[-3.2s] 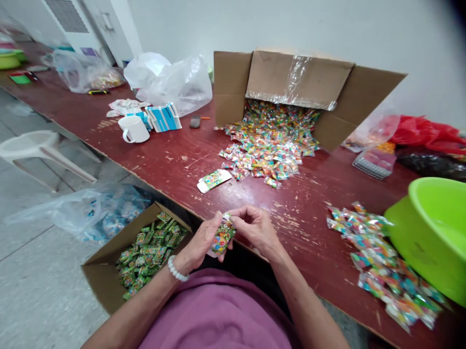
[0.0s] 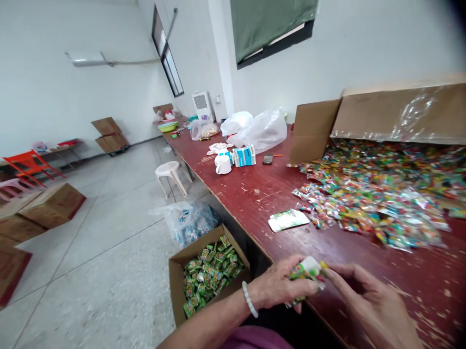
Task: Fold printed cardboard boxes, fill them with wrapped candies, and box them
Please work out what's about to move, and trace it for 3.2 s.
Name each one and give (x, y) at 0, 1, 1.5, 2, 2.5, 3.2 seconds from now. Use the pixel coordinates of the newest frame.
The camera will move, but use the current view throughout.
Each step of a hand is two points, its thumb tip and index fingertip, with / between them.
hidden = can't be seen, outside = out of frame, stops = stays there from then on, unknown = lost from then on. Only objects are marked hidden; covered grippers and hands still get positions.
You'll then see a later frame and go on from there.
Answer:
green printed candy box: (306, 278) (292, 280) (293, 284) (294, 289) (264, 269) hidden
right hand: (325, 275)/(323, 271) (309, 271)/(309, 265) (306, 272)/(303, 275) (307, 275)/(305, 279) (288, 283)/(292, 257) (297, 224)/(300, 217)

